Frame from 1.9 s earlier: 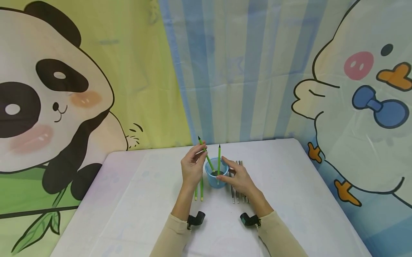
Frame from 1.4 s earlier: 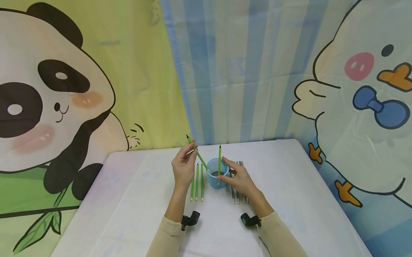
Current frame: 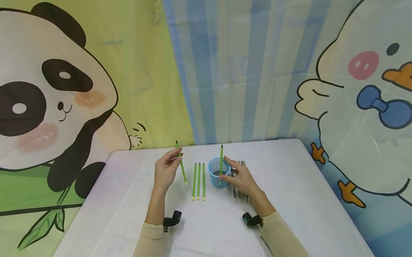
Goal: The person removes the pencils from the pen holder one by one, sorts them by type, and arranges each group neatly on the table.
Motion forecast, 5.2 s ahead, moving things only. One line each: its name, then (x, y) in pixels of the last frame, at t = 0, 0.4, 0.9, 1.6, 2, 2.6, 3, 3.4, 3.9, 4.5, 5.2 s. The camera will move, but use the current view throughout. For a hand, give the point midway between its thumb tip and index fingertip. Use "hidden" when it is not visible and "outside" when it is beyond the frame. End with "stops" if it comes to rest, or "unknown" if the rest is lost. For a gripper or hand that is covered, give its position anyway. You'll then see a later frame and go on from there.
green pencil: (182, 163) (183, 166) (185, 171) (187, 176) (187, 178) (187, 179) stops
left hand: (179, 154) (181, 157) (184, 163) (188, 168) (188, 169) (188, 170) (190, 172) (191, 173) (190, 173) (191, 174) (190, 168)

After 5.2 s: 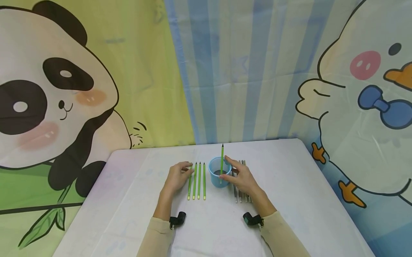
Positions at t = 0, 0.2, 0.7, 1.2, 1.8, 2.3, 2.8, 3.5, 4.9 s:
left hand: (191, 168) (192, 164) (194, 159) (197, 157) (202, 154) (210, 150) (216, 151) (218, 153) (224, 156)

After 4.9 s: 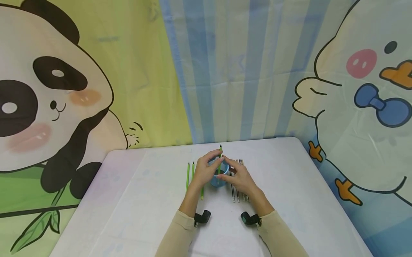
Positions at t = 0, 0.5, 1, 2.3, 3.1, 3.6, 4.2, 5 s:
green pencil: (220, 161) (218, 161) (218, 159) (215, 158) (213, 157) (211, 155) (200, 152) (182, 159)
left hand: (222, 156) (219, 154) (217, 153) (214, 151) (211, 149) (208, 147) (196, 145) (179, 150)

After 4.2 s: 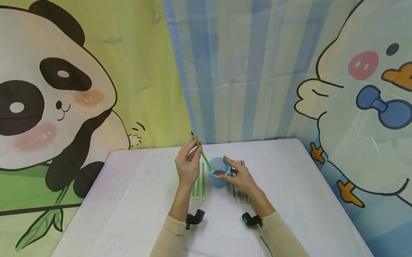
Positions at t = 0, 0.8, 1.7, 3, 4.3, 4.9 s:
green pencil: (202, 152) (184, 159) (182, 169) (183, 180) stops
left hand: (198, 145) (181, 150) (181, 158) (184, 169) stops

